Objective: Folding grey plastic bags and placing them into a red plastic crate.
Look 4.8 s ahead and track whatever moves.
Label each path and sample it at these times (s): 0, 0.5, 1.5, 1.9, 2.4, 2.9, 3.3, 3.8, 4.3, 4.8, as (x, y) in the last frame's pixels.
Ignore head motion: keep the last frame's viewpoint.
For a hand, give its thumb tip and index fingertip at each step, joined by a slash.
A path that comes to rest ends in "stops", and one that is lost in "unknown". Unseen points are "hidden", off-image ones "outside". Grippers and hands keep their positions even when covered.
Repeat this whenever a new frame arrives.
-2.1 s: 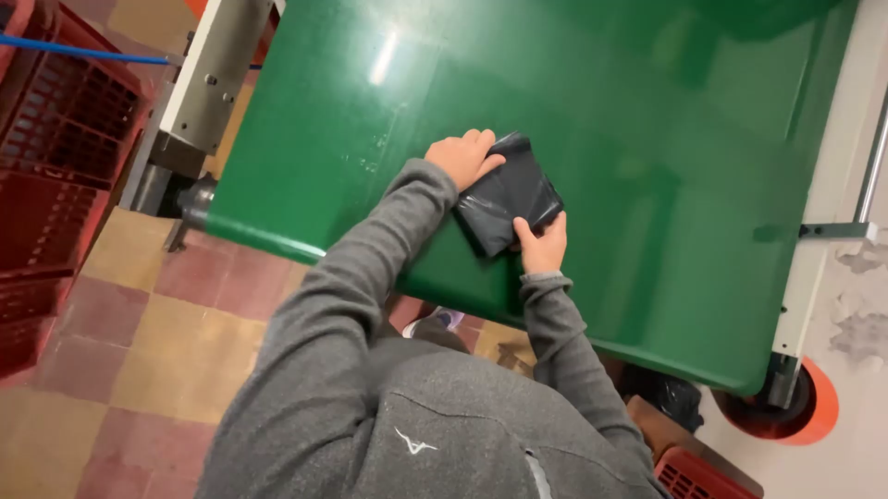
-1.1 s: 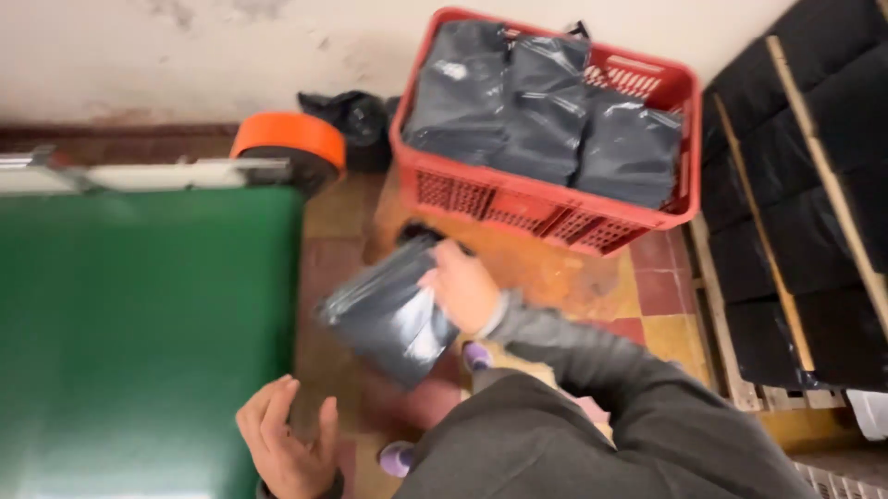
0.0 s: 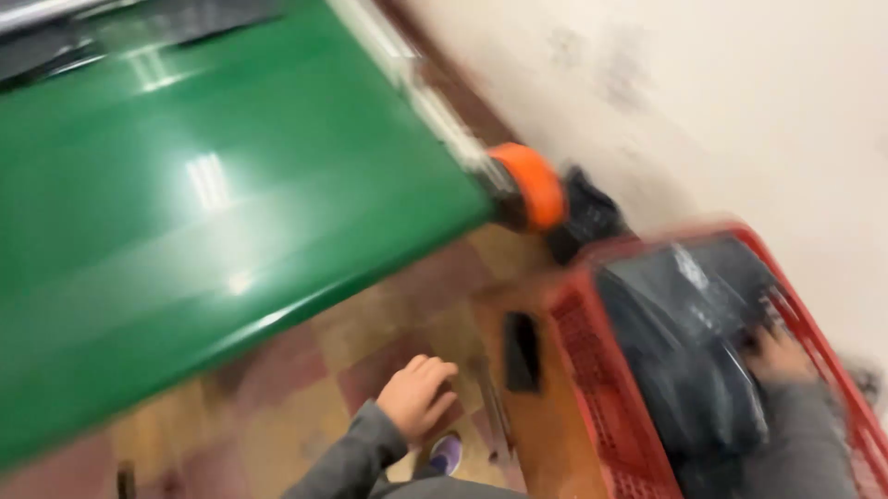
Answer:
grey plastic bag: (39, 49) (39, 49) (160, 247) (154, 277) (171, 314) (210, 320) (204, 315) (215, 333) (220, 327) (274, 309)
left hand: (449, 397)/(451, 374) (282, 402)/(267, 382) (152, 373)/(133, 360) (108, 414)/(102, 407) outside outside outside/(3, 298) outside/(37, 360) (62, 422)/(58, 418) (128, 308)/(140, 321)

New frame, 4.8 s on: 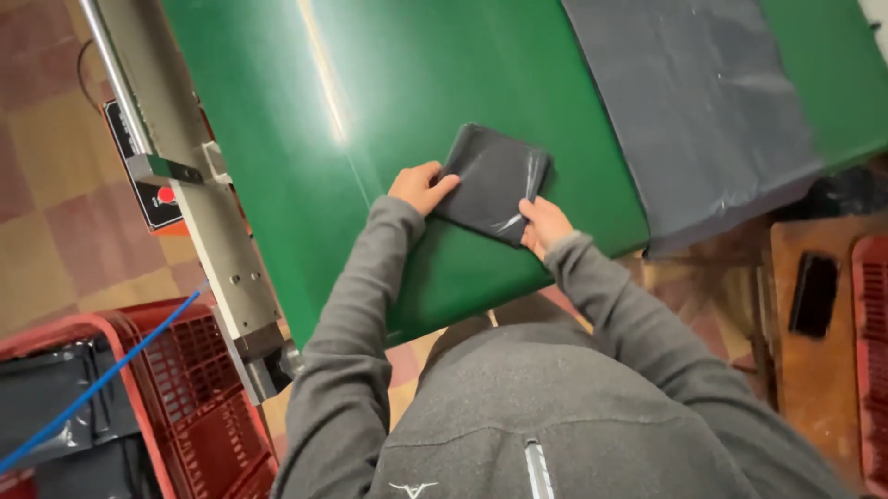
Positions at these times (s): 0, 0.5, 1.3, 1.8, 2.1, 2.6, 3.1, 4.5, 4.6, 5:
grey plastic bag: (491, 183) (492, 184) (427, 201) stops
grey plastic bag: (694, 104) (694, 104) (616, 102) (570, 105) (569, 102) (580, 145) (596, 137) (683, 144) (633, 177) (441, 202)
left hand: (452, 170)/(446, 184) (577, 231)/(576, 196) (632, 130)/(630, 126) (483, 47)/(467, 47) (523, 26)/(501, 11) (477, 97)/(532, 93) (591, 187)/(584, 151) (656, 171)/(638, 164) (587, 203)/(571, 193) (381, 198)/(364, 196)
right hand: (521, 203)/(511, 201) (628, 277)/(613, 274) (799, 126)/(800, 112) outside outside (676, 66)/(675, 53) (699, 143)/(690, 130) (695, 176)/(715, 149) (640, 198)/(657, 166) (444, 230)/(451, 208)

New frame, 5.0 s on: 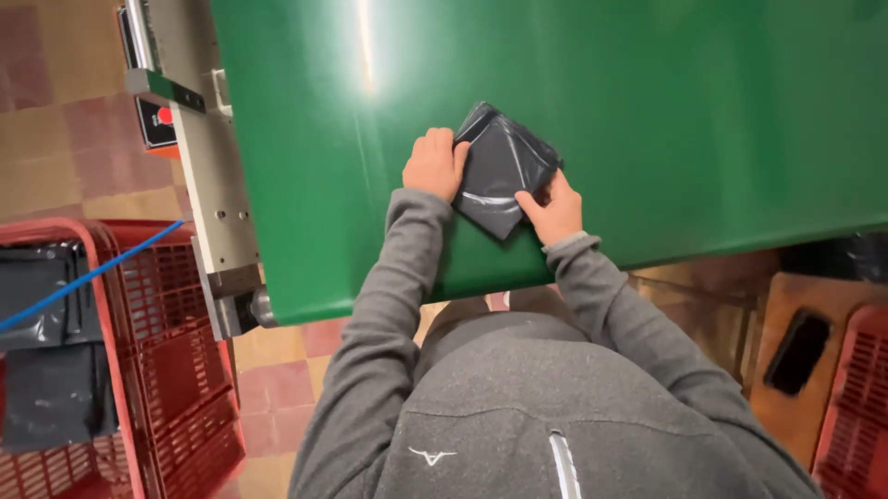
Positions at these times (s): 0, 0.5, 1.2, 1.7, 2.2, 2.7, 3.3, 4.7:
grey plastic bag: (505, 166) (506, 188) (811, 431) (856, 427) (870, 403) hidden hidden hidden
grey plastic bag: (505, 172) (513, 189) (833, 440) (869, 431) (882, 406) hidden hidden hidden
grey plastic bag: hidden hidden hidden hidden hidden (368, 268) (230, 251) (271, 131)
left hand: (468, 145)/(450, 139) (488, 164)/(469, 149) (848, 483)/outside (742, 474)/(764, 452) (747, 474)/(765, 456) (655, 459)/(664, 436) (319, 301)/(310, 284) (201, 79)/(189, 71)
right hand: (518, 194)/(531, 175) (532, 206)/(569, 159) (877, 470)/(886, 475) outside outside unknown

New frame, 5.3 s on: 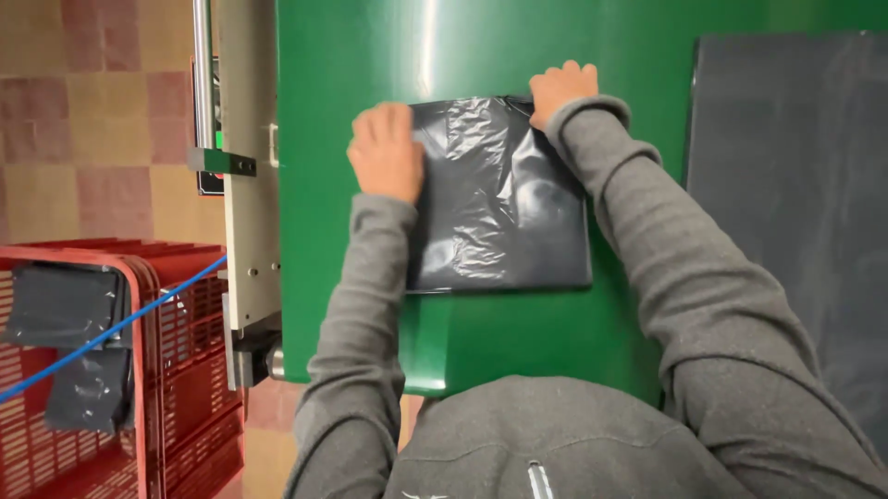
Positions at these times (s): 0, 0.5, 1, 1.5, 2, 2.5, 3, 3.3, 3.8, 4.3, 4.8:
grey plastic bag: (497, 194) (491, 252) (491, 285) (498, 262) (509, 273) (544, 334) (521, 361) stops
grey plastic bag: (794, 222) (794, 222) (794, 222) (794, 222) (794, 222) (794, 222) (794, 306) (764, 328) (702, 271) (725, 283) (745, 335)
left hand: (428, 148)/(411, 114) (373, 205)/(433, 208) (492, 261)/(477, 226) (445, 315)/(433, 258) (472, 281)/(475, 302) (560, 383)/(549, 357) outside (785, 477)/(788, 462) (654, 217)/(641, 207) (788, 336)/(780, 296) (660, 339)/(676, 314)
right hand: (534, 118)/(538, 94) (564, 285)/(557, 282) (485, 310)/(492, 269) (543, 270)/(579, 225) (523, 329)/(520, 328) (604, 437)/(592, 432) (773, 492)/(790, 474) outside (879, 232)/outside (855, 251)/(869, 239) (881, 440)/(878, 435)

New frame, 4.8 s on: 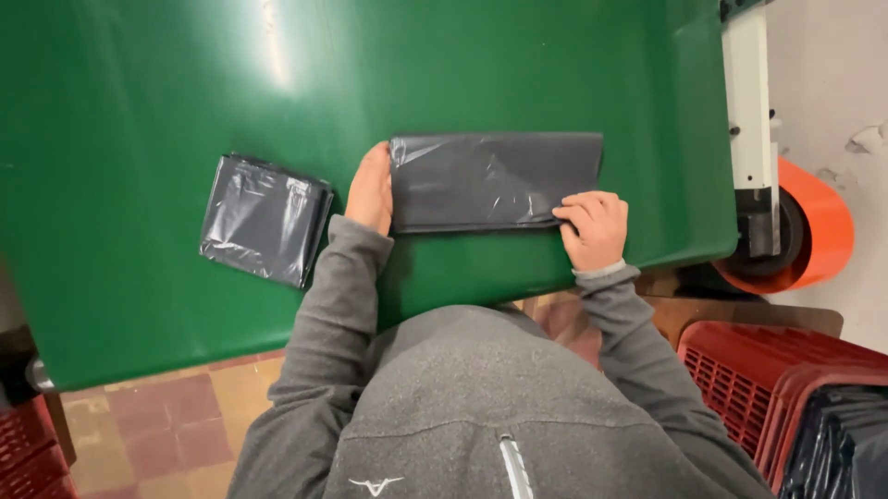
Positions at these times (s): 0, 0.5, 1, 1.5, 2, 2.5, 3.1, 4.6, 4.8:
grey plastic bag: (265, 219) (265, 219) (265, 219) (265, 219) (284, 217) (299, 234) (481, 434) hidden hidden
grey plastic bag: (494, 182) (515, 194) (544, 213) (575, 224) (341, 195) (326, 220) (453, 395) hidden hidden
left hand: (371, 152)/(401, 140) (457, 258)/(456, 253) (512, 183)/(504, 206) (540, 224)/(528, 211) (242, 199)/(222, 194) (282, 204)/(264, 191) (482, 455)/(507, 447) (297, 369)/(268, 342) (239, 306)/(188, 252)
right hand: (566, 222)/(559, 214) (509, 269)/(497, 250) (570, 255)/(560, 243) (575, 257)/(579, 251) (328, 236)/(350, 196) (315, 254)/(340, 198) (519, 459)/(542, 441) (522, 417)/(513, 385) (302, 303)/(311, 275)

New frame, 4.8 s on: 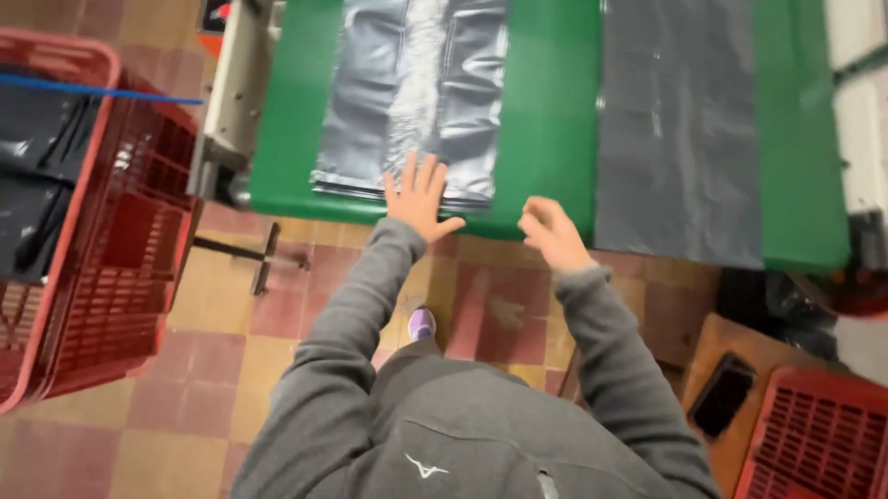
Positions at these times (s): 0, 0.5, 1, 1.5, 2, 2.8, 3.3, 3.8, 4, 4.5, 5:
grey plastic bag: (413, 90) (402, 66) (438, 37) (443, 33) (431, 15) (445, 78) (455, 107) (493, 128) (500, 144) (504, 158) (493, 163)
grey plastic bag: (677, 122) (677, 122) (677, 122) (677, 122) (677, 122) (677, 122) (677, 122) (677, 122) (677, 122) (677, 122) (665, 163)
left hand: (462, 225)/(444, 170) (435, 214)/(433, 176) (385, 95)/(382, 85) outside (436, 5)/(435, 5) (377, 70)/(368, 45) (446, 129)/(447, 75) (435, 174)/(433, 170) (465, 135)/(462, 151) (498, 129)/(473, 115) (620, 270)/(638, 265)
right hand: (531, 222)/(530, 208) (483, 169)/(502, 152) (605, 124)/(569, 160) outside outside (490, 141)/(487, 132) (446, 129)/(476, 82) (449, 191)/(448, 156) (492, 200)/(487, 185) (537, 204)/(526, 209) (635, 317)/(635, 309)

